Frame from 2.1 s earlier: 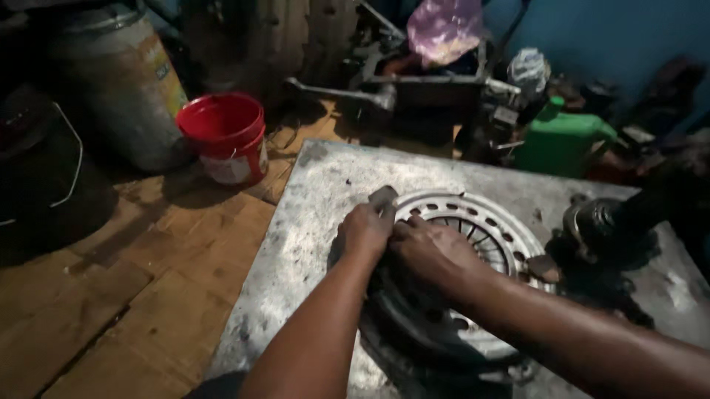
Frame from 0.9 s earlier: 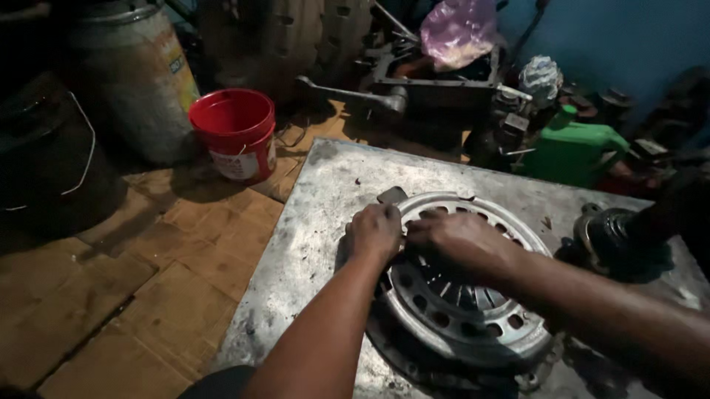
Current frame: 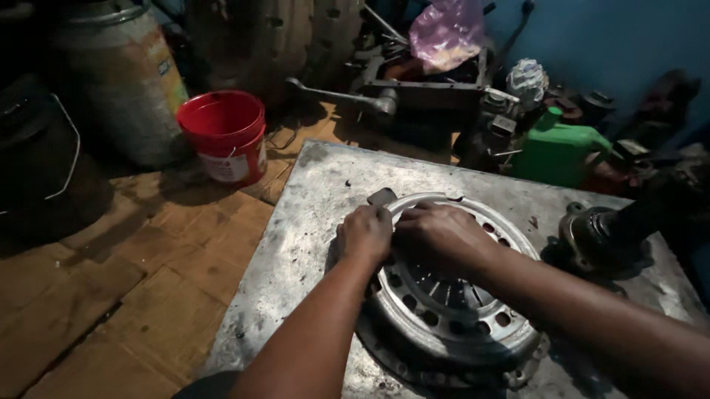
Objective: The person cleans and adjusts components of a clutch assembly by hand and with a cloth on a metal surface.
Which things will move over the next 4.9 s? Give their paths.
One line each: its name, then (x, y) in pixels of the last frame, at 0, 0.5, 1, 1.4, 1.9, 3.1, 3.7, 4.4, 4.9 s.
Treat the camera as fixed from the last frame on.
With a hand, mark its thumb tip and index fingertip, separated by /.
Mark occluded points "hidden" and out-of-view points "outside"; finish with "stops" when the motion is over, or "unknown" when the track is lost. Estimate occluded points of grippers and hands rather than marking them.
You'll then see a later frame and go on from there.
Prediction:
small dark cleaning cloth: (403, 238) (406, 246) (404, 252) (410, 247) (410, 241) (413, 244) (415, 244) (417, 239) (412, 239)
right hand: (421, 250)/(402, 236) (419, 251)/(398, 244) (425, 259)/(395, 247) (418, 254)/(398, 240) (417, 246)/(402, 230) (440, 247)/(419, 242) (439, 237)/(416, 232) (442, 233)/(423, 225) (446, 242)/(411, 223)

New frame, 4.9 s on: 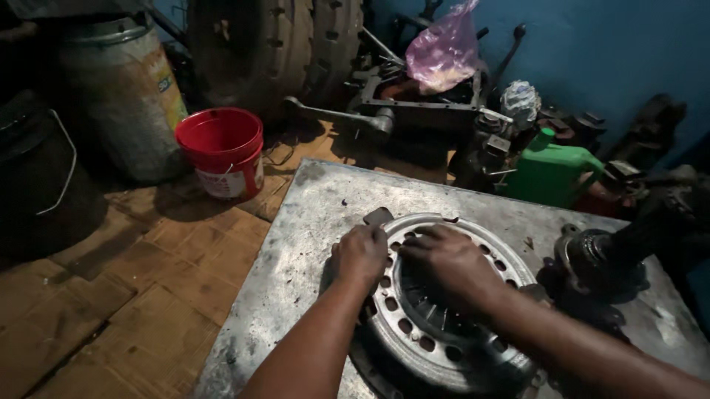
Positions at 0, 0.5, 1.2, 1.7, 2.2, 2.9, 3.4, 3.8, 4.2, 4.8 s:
small dark cleaning cloth: (409, 263) hidden hidden hidden hidden (421, 259) (438, 257) (410, 257) (422, 251) (440, 241)
left hand: (383, 230)/(376, 234) (382, 232)/(376, 238) (382, 230)/(378, 236) (382, 228)/(377, 231) (385, 229)/(376, 239) (392, 222)/(389, 229) stops
right hand: (443, 266)/(408, 247) (418, 291)/(413, 287) (404, 307)/(412, 288) (399, 302)/(409, 287) (393, 297)/(391, 271) (432, 258)/(409, 243) (452, 271)/(434, 240) (447, 274)/(438, 276) (421, 265)/(394, 244) (443, 251)/(434, 232)

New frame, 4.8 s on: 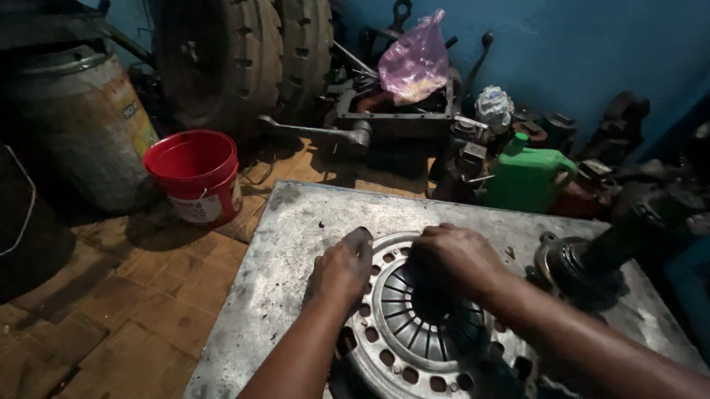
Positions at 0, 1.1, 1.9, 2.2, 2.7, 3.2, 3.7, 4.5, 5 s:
small dark cleaning cloth: (419, 259) (416, 259) (431, 262) (413, 265) (401, 264) (409, 261) (402, 270) (399, 265) (412, 269)
left hand: (368, 243)/(369, 248) (368, 245)/(368, 245) (376, 246)/(372, 245) (468, 306)/(450, 289) outside/(480, 377) outside (407, 238)/(388, 214) (377, 252)/(378, 235) (369, 252)/(376, 238)
right hand: (423, 269)/(413, 249) (423, 272)/(410, 250) (434, 278)/(433, 264) (416, 281)/(411, 258) (396, 266)/(395, 254) (412, 268)/(410, 259) (420, 273)/(397, 255) (417, 257)/(395, 246) (425, 277)/(409, 256)

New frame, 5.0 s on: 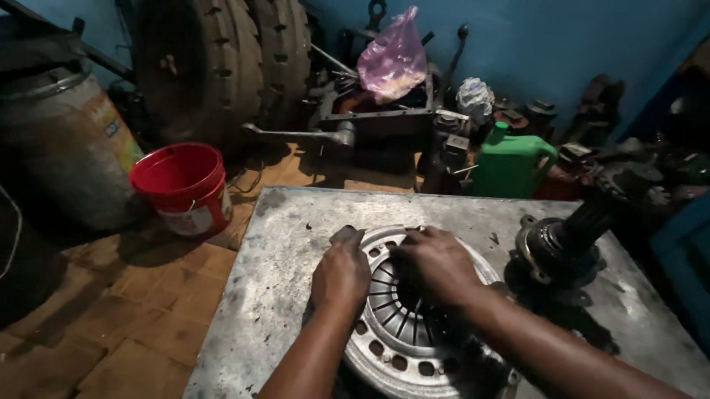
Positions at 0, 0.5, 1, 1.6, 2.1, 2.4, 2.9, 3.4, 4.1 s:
small dark cleaning cloth: (401, 263) (455, 249) (472, 279) (457, 248) (407, 254) (408, 259) (397, 258) (415, 248) (392, 268)
left hand: (356, 250)/(362, 236) (359, 248)/(357, 238) (367, 243)/(368, 233) (351, 256)/(340, 256) (360, 244)/(350, 235) (361, 248)/(347, 242) (359, 244)/(352, 239) stops
right hand: (413, 268)/(396, 250) (449, 245)/(452, 240) (478, 273)/(479, 267) (444, 232)/(444, 225) (404, 258)/(399, 244) (417, 260)/(395, 247) (415, 268)/(392, 253) (408, 258)/(405, 238) (381, 277)/(380, 246)

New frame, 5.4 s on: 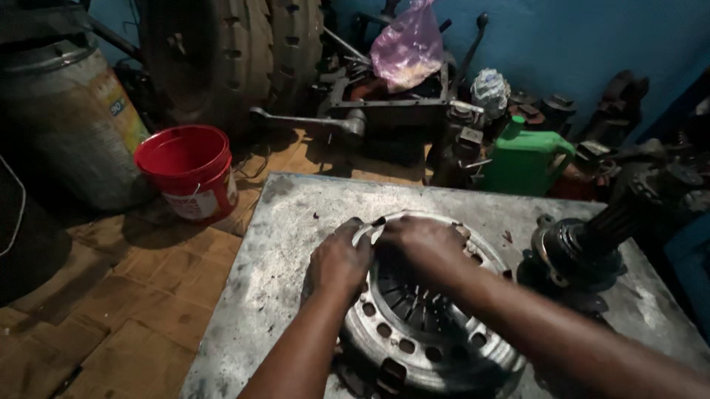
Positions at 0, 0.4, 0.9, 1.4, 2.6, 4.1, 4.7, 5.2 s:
round metal clutch pressure plate: (429, 288) (426, 285) (426, 289) (425, 285) (427, 282) (409, 284) (410, 277) (416, 279)
small dark cleaning cloth: (386, 246) (391, 246) (395, 238) (389, 238) (384, 249) hidden hidden (658, 382)
left hand: (367, 237)/(355, 231) (363, 231)/(356, 225) (360, 231)/(355, 224) (358, 231)/(354, 230) (354, 212)/(355, 224) (394, 266)/(377, 238) (423, 274)/(404, 237) (424, 269)/(406, 236)
right hand: (400, 250)/(382, 238) (389, 254)/(373, 238) (399, 253)/(396, 244) (388, 248)/(376, 243) (395, 257)/(380, 248) (491, 248)/(484, 227) (475, 270)/(479, 257) (451, 299)/(467, 251)

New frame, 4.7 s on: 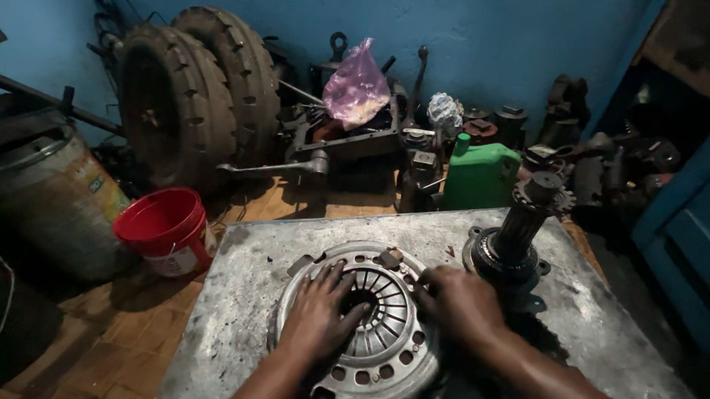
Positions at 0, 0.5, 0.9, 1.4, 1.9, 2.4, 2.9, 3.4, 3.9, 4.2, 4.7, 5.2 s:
round metal clutch pressure plate: (358, 311) (363, 312) (363, 312) (363, 314) (364, 314) (365, 313) (363, 313) (363, 314) (363, 313) (365, 315) (365, 318) (372, 316)
right hand: (417, 295)/(421, 282) (395, 327)/(406, 278) (409, 323)/(408, 277) (414, 313)/(409, 286) (424, 317)/(417, 300) (393, 325)/(405, 278) (403, 341)/(408, 291) (397, 333)/(402, 278) (410, 303)/(410, 280) (419, 290)/(419, 273) (410, 324)/(410, 283) (404, 322)/(409, 287)

